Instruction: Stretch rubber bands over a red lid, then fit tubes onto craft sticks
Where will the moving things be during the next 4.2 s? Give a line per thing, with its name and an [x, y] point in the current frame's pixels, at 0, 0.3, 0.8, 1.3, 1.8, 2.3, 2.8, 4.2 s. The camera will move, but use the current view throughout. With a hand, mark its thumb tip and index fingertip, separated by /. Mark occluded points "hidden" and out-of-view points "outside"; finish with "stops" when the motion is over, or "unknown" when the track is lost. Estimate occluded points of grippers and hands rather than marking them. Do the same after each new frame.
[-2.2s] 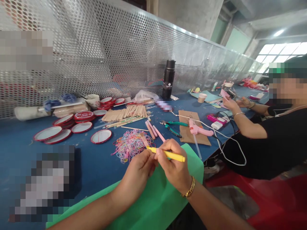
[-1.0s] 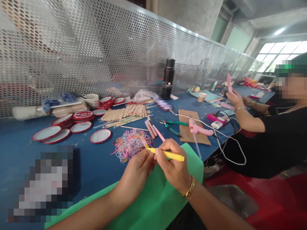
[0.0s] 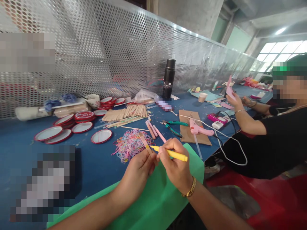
right hand: [161, 148]/[163, 155] [161, 148]/[163, 155] [160, 148]/[163, 155] [159, 150]/[161, 156] [161, 148]/[164, 154] [159, 150]/[161, 157] [162, 148]/[164, 154] [160, 149]/[159, 147]

